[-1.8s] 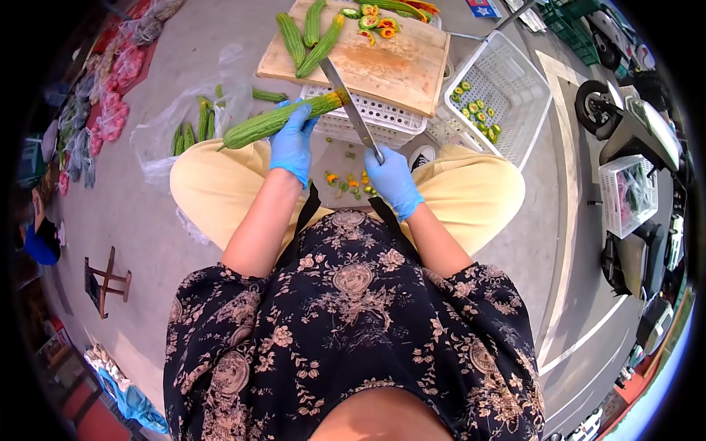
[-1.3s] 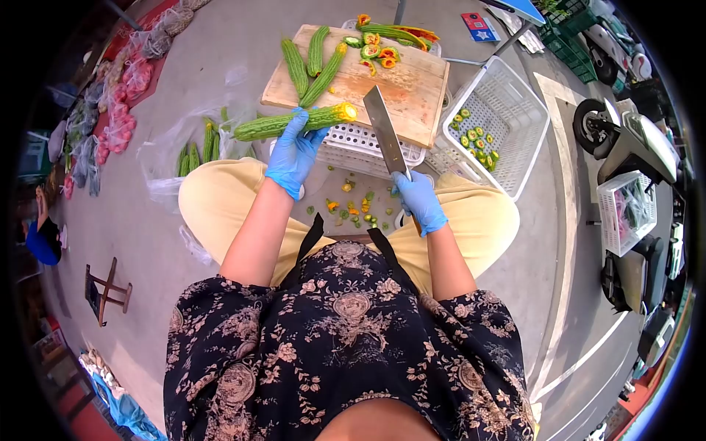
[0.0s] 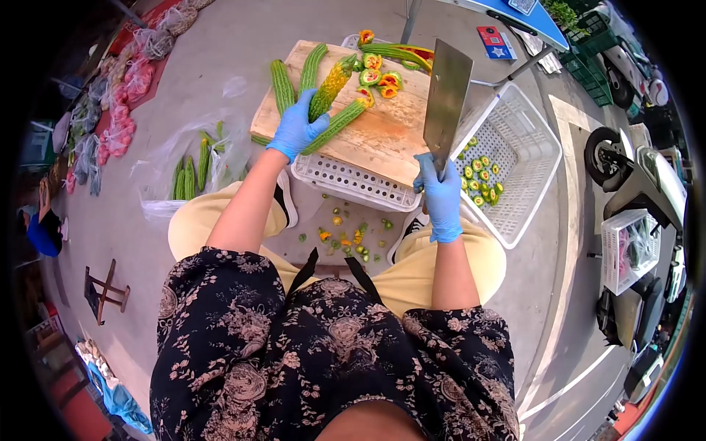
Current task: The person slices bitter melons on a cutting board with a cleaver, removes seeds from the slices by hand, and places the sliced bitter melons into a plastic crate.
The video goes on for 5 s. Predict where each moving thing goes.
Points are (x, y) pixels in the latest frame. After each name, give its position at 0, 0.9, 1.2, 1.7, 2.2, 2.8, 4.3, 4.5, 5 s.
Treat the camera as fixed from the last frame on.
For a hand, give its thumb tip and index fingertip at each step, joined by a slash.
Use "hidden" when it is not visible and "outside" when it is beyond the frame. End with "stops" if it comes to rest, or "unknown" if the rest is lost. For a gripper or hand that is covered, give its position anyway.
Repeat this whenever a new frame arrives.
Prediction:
steel cleaver: (446, 105) (345, 227) (350, 193) (413, 137) (414, 116) (408, 115) (330, 140) (352, 109) (384, 87)
yellow-tipped bitter melon: (321, 99) (277, 258) (288, 245) (302, 127) (318, 116) stops
thick green bitter melon: (311, 68) (311, 68) (311, 68) (311, 68) (311, 68) (311, 68) (334, 179) (352, 154) (373, 124)
left hand: (330, 116)/(320, 92) (297, 261)/(302, 241) (292, 257)/(309, 232) (314, 139)/(304, 116) (314, 100)/(299, 82) (290, 103)/(278, 84) (340, 152)/(350, 148) (360, 122)/(370, 121) (384, 97)/(388, 98)
right hand: (423, 157)/(421, 159) (358, 250)/(364, 244) (368, 233)/(376, 230) (423, 179)/(427, 182) (428, 157)/(428, 161) (422, 153)/(425, 157) (384, 169)/(384, 153) (396, 136)/(398, 124) (416, 110)/(419, 107)

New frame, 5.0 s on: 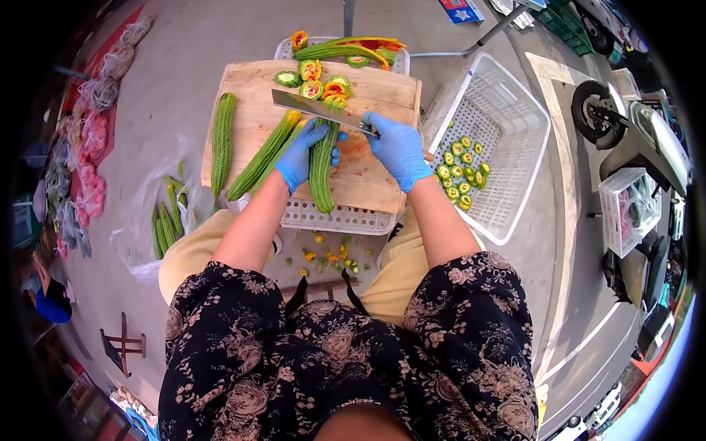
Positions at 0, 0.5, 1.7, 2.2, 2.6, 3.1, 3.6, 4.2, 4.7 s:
steel cleaver: (323, 111) (351, 110) (378, 97) (384, 109) (372, 130) (360, 126) (373, 118) (370, 115) (374, 110)
yellow-tipped bitter melon: (265, 154) (265, 154) (263, 156) (320, 154) (318, 154) (298, 153) (285, 138) (295, 142) (306, 133)
yellow-tipped bitter melon: (280, 158) hidden (287, 151) (330, 171) (324, 174) (320, 164) (315, 147) (328, 154) (328, 154)
thick green bitter melon: (321, 160) (314, 150) (303, 174) (336, 191) (332, 204) (327, 179) (326, 162) (336, 172) (336, 172)
left hand: (325, 125)/(333, 120) (311, 123)/(322, 114) (316, 171)/(273, 124) (335, 201)/(348, 139) (344, 213)/(338, 161) (334, 187)/(344, 137) (320, 177)/(317, 117) (319, 143)/(311, 115) (310, 145)/(316, 123)
right hand: (367, 130)/(371, 125) (389, 130)/(396, 128) (403, 135)/(412, 137) (407, 146)/(414, 147) (401, 159)/(408, 159) (391, 155)/(398, 155) (399, 147)/(408, 147) (398, 144)/(408, 146) (402, 141)/(412, 144)

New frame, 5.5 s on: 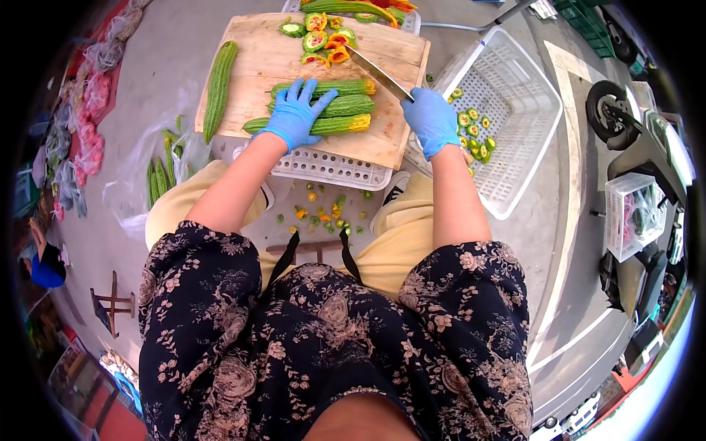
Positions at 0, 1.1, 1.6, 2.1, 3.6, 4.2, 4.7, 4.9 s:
steel cleaver: (378, 74) (331, 79) (335, 73) (358, 61) (371, 36) (394, 104) (392, 81) (395, 69)
yellow-tipped bitter melon: (309, 126) (300, 132) (304, 131) (305, 119) (315, 129) (328, 128) (331, 111) (333, 104)
yellow-tipped bitter melon: (323, 88) (287, 96) (287, 95) (286, 88) (300, 94) (313, 93) (313, 81) (313, 76)
thick green bitter melon: (324, 107) (306, 113) (308, 112) (309, 101) (321, 110) (334, 110) (334, 92) (335, 87)
left hand: (315, 135)/(335, 90) (332, 138)/(313, 83) (318, 141)/(309, 82) (314, 130)/(309, 74) (325, 138)/(317, 81) (340, 136)/(331, 79) (344, 120)/(329, 65) (346, 114)/(328, 59)
right hand: (404, 102)/(411, 103) (360, 102)/(370, 102) (364, 95)/(375, 97) (388, 90)/(399, 93) (390, 74)/(396, 78) (419, 140)/(426, 142) (418, 111)/(425, 117) (422, 92)/(430, 100)

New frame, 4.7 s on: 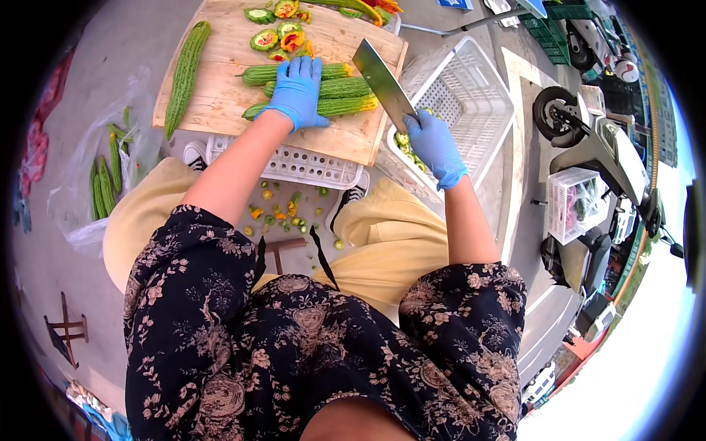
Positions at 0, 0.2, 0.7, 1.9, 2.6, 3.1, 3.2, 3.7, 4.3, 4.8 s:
steel cleaver: (384, 85) (387, 73) (360, 59) (356, 84) (353, 84) (349, 86) (348, 87) (336, 83) (336, 87) (327, 83)
yellow-tipped bitter melon: (312, 108) (314, 100) (309, 104) (295, 123) (294, 124) (292, 125) (292, 125) (289, 124) stops
yellow-tipped bitter melon: (298, 74) (297, 68) (296, 69) (279, 86) (276, 86) (273, 86) stops
thick green bitter melon: (320, 88) (321, 83) (318, 84) (301, 102) (298, 104) (297, 105) (296, 104) (294, 104) (293, 105) (288, 106)
left hand: (325, 118)/(318, 59) (326, 112)/(316, 53) (321, 113)/(315, 56) (307, 129)/(299, 70) (305, 130)/(293, 71) (305, 129)/(293, 72) (307, 129)/(293, 73) (305, 128)/(292, 71) (305, 128)/(285, 73) (290, 133)/(278, 70)
right hand: (408, 117)/(410, 122) (413, 100)/(416, 106) (376, 92)/(382, 95) (390, 113)/(397, 118) (381, 111)/(391, 116) (382, 115)/(389, 119) (381, 116)/(390, 120) (360, 120)/(370, 123) (363, 118)/(377, 123) (347, 118)/(358, 120)

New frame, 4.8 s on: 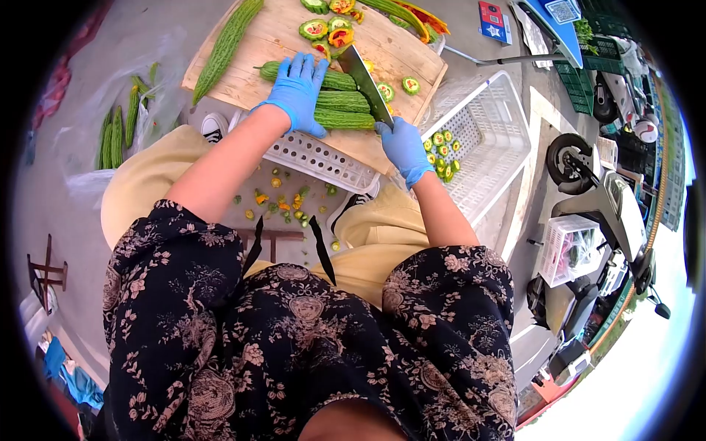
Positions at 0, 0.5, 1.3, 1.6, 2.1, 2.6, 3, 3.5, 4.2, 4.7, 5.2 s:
steel cleaver: (366, 86) (374, 96) (370, 83) (364, 97) (346, 80) (381, 80) (383, 89) (373, 86) (379, 86) (368, 83) (374, 79)
yellow-tipped bitter melon: (317, 117) (314, 118) (306, 115) (307, 115) (308, 113) (331, 111) (330, 111) (330, 110) (323, 110) stops
yellow-tipped bitter melon: (310, 76) (308, 77) (304, 74) (304, 75) (301, 74) (327, 74) (324, 74) (321, 73) (319, 74) stops
thick green bitter melon: (324, 99) (323, 98) (315, 97) (315, 97) (316, 96) (338, 94) (335, 93) (333, 93) (328, 93) stops
left hand: (320, 126)/(323, 62) (319, 127)/(318, 62) (310, 126)/(311, 61) (312, 123)/(310, 61) (315, 122)/(312, 64) (343, 121)/(336, 57) (342, 121)/(331, 61) (344, 120)/(333, 61) (332, 121)/(321, 59) stops
right hand: (378, 125)/(387, 129) (392, 135)/(400, 142) (382, 126)/(391, 131) (381, 135)/(392, 142) (357, 124)/(367, 127) (396, 119)/(404, 123) (404, 128)/(411, 132) (387, 126)/(396, 130) (397, 128)/(405, 134) (383, 126)/(392, 135) (386, 124)/(391, 128)

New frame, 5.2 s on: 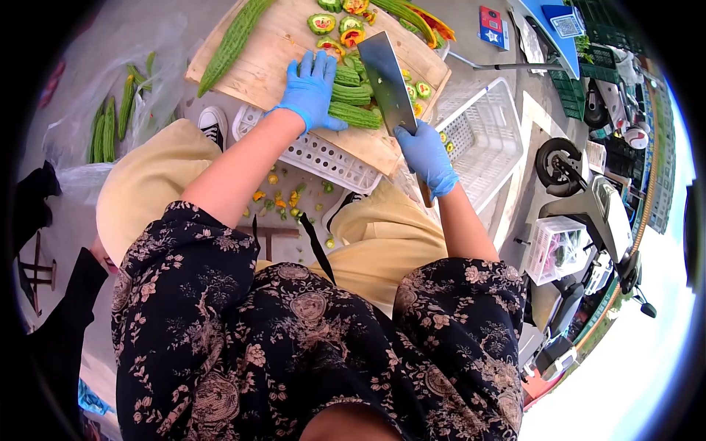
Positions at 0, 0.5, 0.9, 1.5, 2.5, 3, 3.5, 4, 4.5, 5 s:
steel cleaver: (387, 84) (377, 91) (362, 81) (371, 91) (363, 82) (355, 85) (349, 74) (355, 87) (395, 91) (361, 129)
yellow-tipped bitter melon: (329, 110) (328, 110) (328, 109) (322, 109) (316, 108) (316, 107) (315, 106) (315, 106) (327, 105) (297, 76)
yellow-tipped bitter melon: (327, 73) (325, 74) (325, 73) (317, 73) (313, 71) (312, 71) (308, 70) (311, 72) (321, 67) (301, 47)
thick green bitter melon: (334, 93) (334, 92) (332, 92) (325, 92) (320, 89) (319, 89) (318, 89) (319, 89) (329, 87) (325, 56)
left hand: (338, 122)/(330, 57) (338, 121)/(329, 59) (338, 121)/(330, 61) (330, 118)/(323, 58) (329, 116)/(315, 56) (329, 116)/(313, 58) (325, 112)/(314, 58) (323, 112)/(322, 87) (324, 112)/(333, 79) (292, 81)/(299, 59)
right hand: (397, 128)/(400, 132) (390, 135)/(395, 145) (371, 127)/(377, 131) (386, 135)/(390, 141) (376, 128)/(380, 135) (369, 129)/(377, 138) (360, 117)/(363, 121) (371, 132)/(374, 137) (392, 138)/(394, 143) (361, 179)/(361, 179)

